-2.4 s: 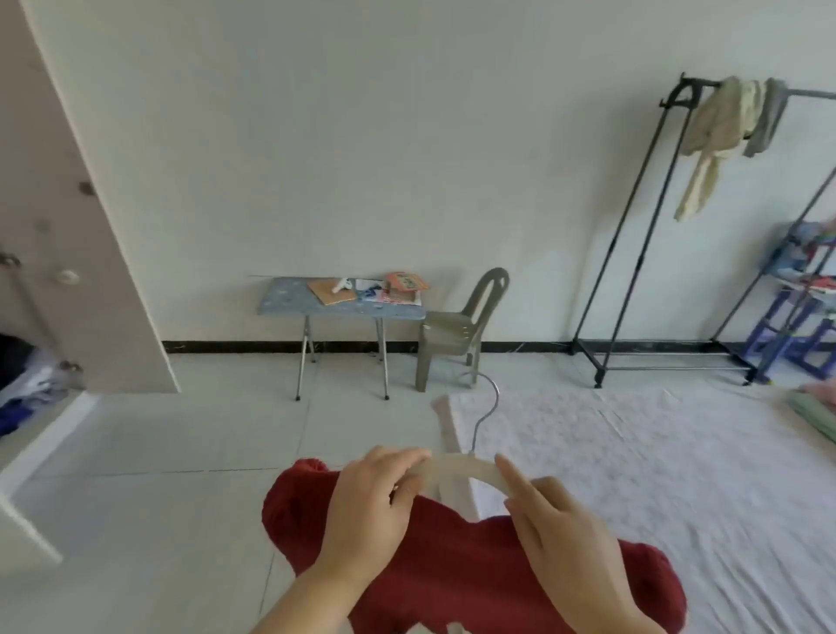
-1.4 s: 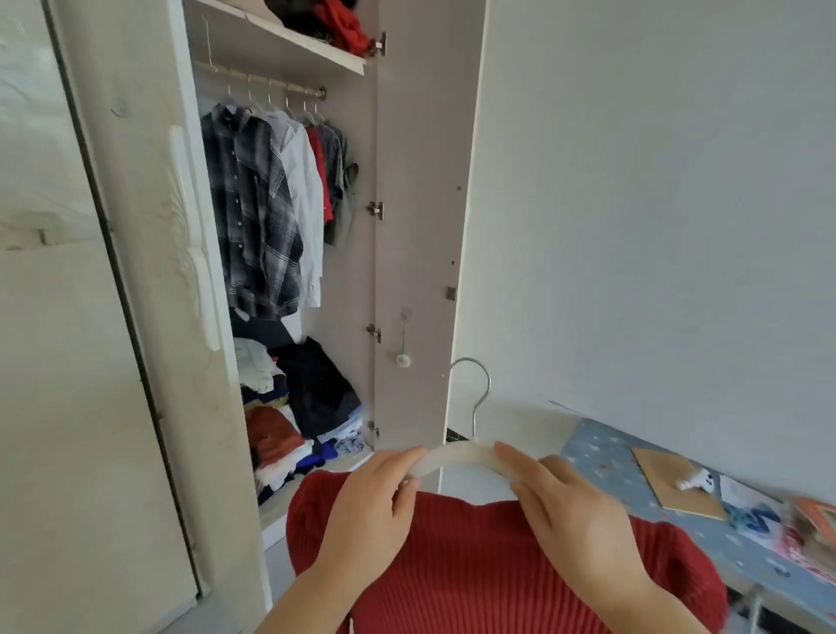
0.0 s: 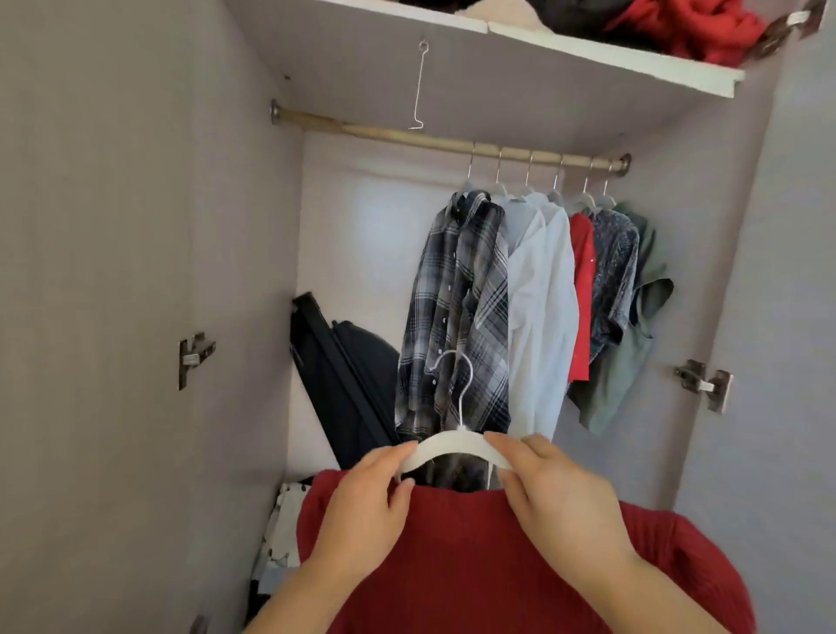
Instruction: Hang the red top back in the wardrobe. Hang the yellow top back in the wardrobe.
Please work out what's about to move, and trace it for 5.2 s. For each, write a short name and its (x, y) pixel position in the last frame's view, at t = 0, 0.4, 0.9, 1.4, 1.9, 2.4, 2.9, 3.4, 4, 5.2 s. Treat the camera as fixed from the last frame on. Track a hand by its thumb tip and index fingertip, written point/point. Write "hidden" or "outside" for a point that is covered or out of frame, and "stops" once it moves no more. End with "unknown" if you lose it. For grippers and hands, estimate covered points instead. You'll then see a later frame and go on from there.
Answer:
dark red ribbed top on hanger: (464, 575) (448, 398) (436, 288) (435, 282) (411, 307) (411, 307) hidden hidden hidden hidden
left hand: (413, 475)/(421, 432) (388, 305)/(390, 280) (379, 223)/(379, 198) (378, 233)/(379, 208) (368, 273)/(369, 248) (303, 453)/(289, 429) outside unknown
right hand: (495, 476)/(478, 431) (457, 285)/(447, 274) (453, 190)/(448, 183) (449, 194)/(446, 179) (435, 243)/(437, 216) (341, 460)/(337, 437) outside unknown

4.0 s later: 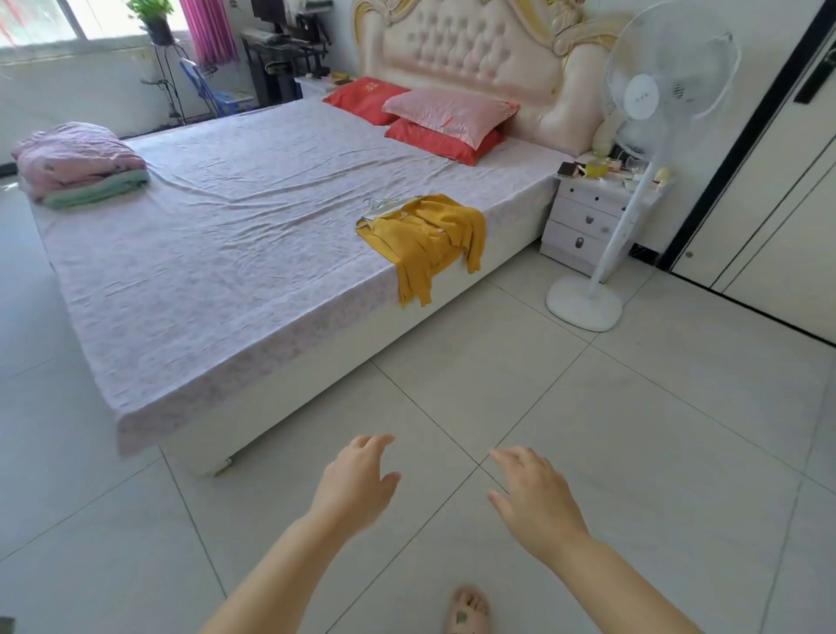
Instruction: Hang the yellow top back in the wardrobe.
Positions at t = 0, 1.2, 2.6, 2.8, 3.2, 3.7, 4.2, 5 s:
yellow buttoned top with white neck on hanger: (428, 235) (428, 235) (428, 235) (416, 239) (407, 213) (404, 164) (408, 145) (406, 203)
left hand: (397, 463)/(394, 426) (410, 186)/(404, 181) (371, 191)/(361, 192) (372, 202)/(362, 203) (372, 182)/(362, 179) (384, 142)/(381, 140) (390, 129)/(380, 122) (425, 148)/(414, 135)
right hand: (485, 480)/(487, 438) (449, 184)/(449, 178) (384, 191)/(379, 192) (383, 203)/(381, 204) (387, 184)/(381, 180) (394, 125)/(386, 119) (394, 111)/(382, 110) (382, 132)/(377, 104)

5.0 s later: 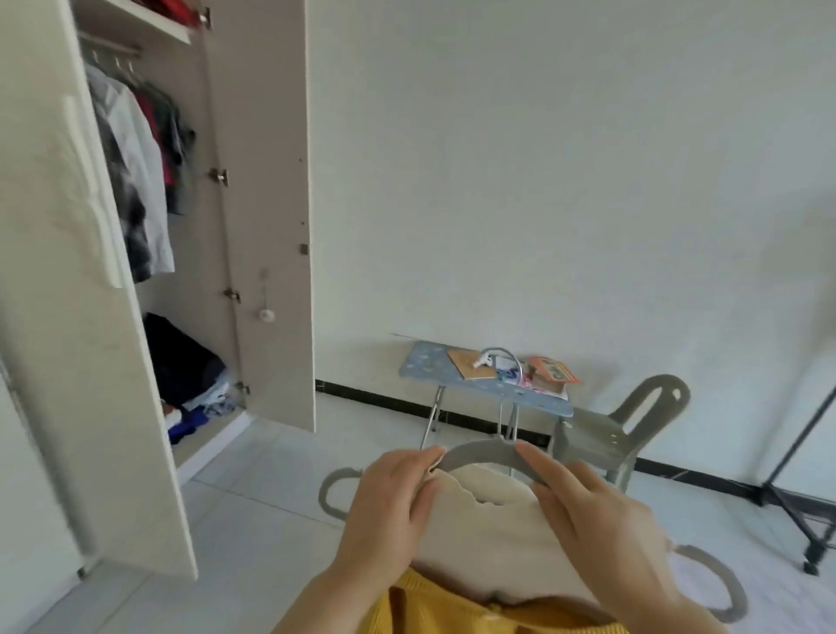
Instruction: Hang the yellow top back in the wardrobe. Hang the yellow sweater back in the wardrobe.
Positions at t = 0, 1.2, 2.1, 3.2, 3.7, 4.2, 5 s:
yellow buttoned top with white neck on hanger: (490, 588) (273, 310) (107, 223) outside outside outside hidden
left hand: (447, 479)/(451, 445) (231, 241)/(229, 229) (72, 153)/(54, 139) outside outside outside (186, 341)/(179, 350)
right hand: (533, 498)/(521, 444) (275, 235)/(265, 222) (104, 137)/(87, 121) outside outside outside (165, 352)/(151, 352)

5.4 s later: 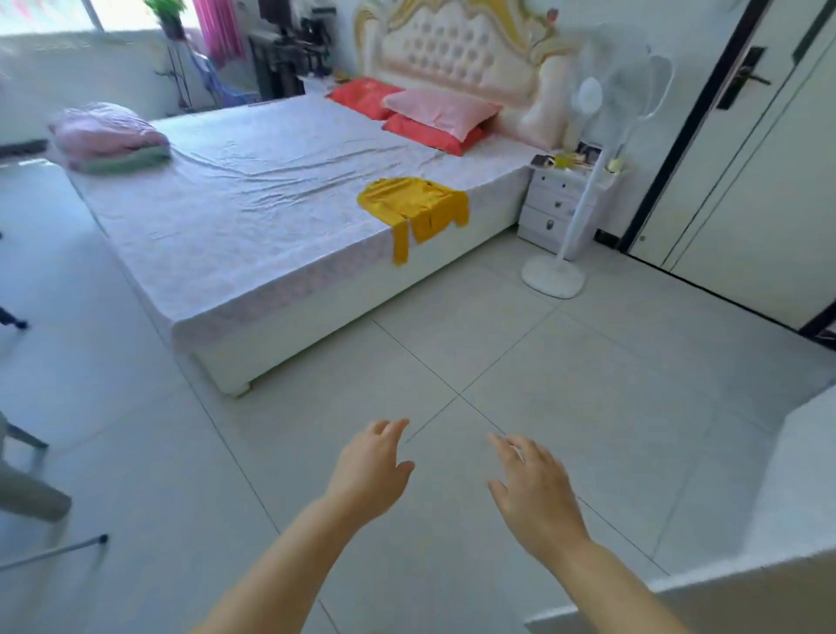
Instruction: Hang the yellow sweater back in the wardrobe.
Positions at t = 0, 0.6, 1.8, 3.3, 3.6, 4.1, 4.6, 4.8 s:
yellow ruffle-neck sweater on hanger: (415, 207) (415, 207) (415, 207) (415, 207) (399, 208) (396, 162) (380, 121) (377, 121)
left hand: (415, 449)/(407, 406) (370, 276)/(364, 256) (380, 145)/(374, 138) (375, 182)/(367, 182) (373, 180)/(364, 180) (371, 134)/(370, 136) (368, 100)/(361, 97) (372, 94)/(366, 94)
right hand: (488, 498)/(496, 450) (433, 313)/(435, 283) (411, 146)/(412, 139) (383, 181)/(382, 180) (385, 176)/(383, 175) (390, 135)/(385, 130) (374, 88)/(364, 86) (372, 71)/(362, 79)

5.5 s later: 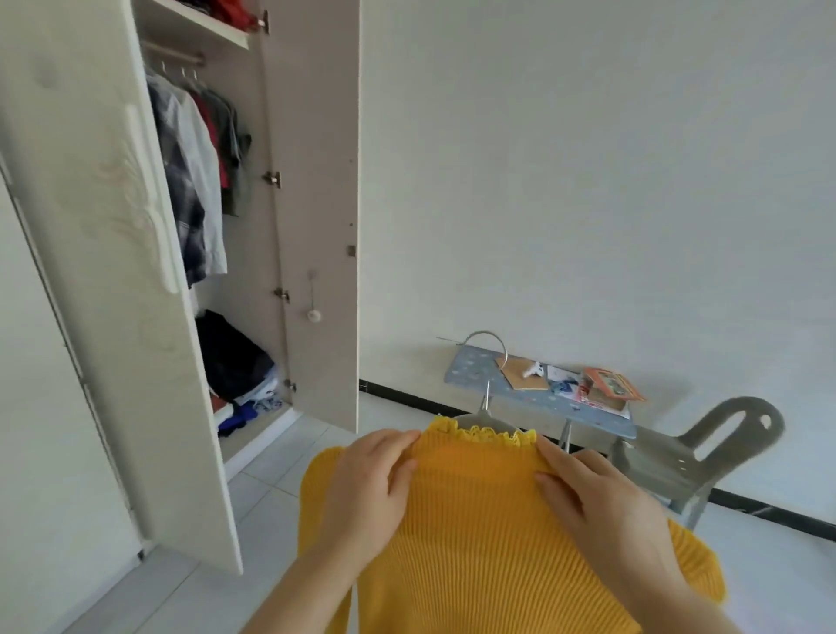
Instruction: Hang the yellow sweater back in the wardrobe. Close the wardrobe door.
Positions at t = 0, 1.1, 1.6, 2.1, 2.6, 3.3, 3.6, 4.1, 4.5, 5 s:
yellow ruffle-neck sweater on hanger: (477, 549) (300, 298) (221, 254) (118, 187) (41, 119) (22, 114) (27, 124) (44, 145) stops
left hand: (417, 457)/(421, 429) (263, 247)/(259, 234) (184, 209)/(176, 195) (85, 145)/(73, 124) (10, 91)/outside outside outside (34, 162)/(12, 143) (82, 217)/(56, 202) (151, 252)/(126, 239)
right hand: (535, 484)/(532, 446) (314, 236)/(307, 223) (231, 195)/(221, 182) (132, 128)/(113, 107) (48, 49)/(27, 31) (19, 46)/(4, 26) (26, 65)/(14, 37) (62, 161)/(46, 148) (108, 209)/(91, 194) (176, 250)/(162, 237)

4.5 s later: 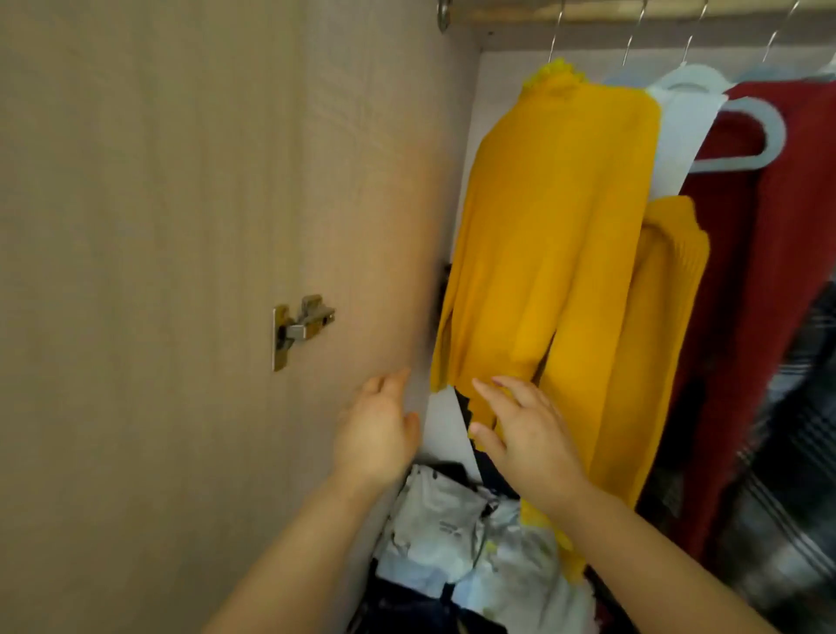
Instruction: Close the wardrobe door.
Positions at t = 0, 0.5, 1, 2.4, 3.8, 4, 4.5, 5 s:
white wardrobe door with gold scrollwork: (144, 327) (144, 327) (144, 327) hidden (474, 301) (467, 302) (443, 283) (652, 287)
left hand: (411, 407)/(402, 361) outside/(287, 565) unknown
right hand: (471, 412)/(471, 364) outside/(467, 602) unknown

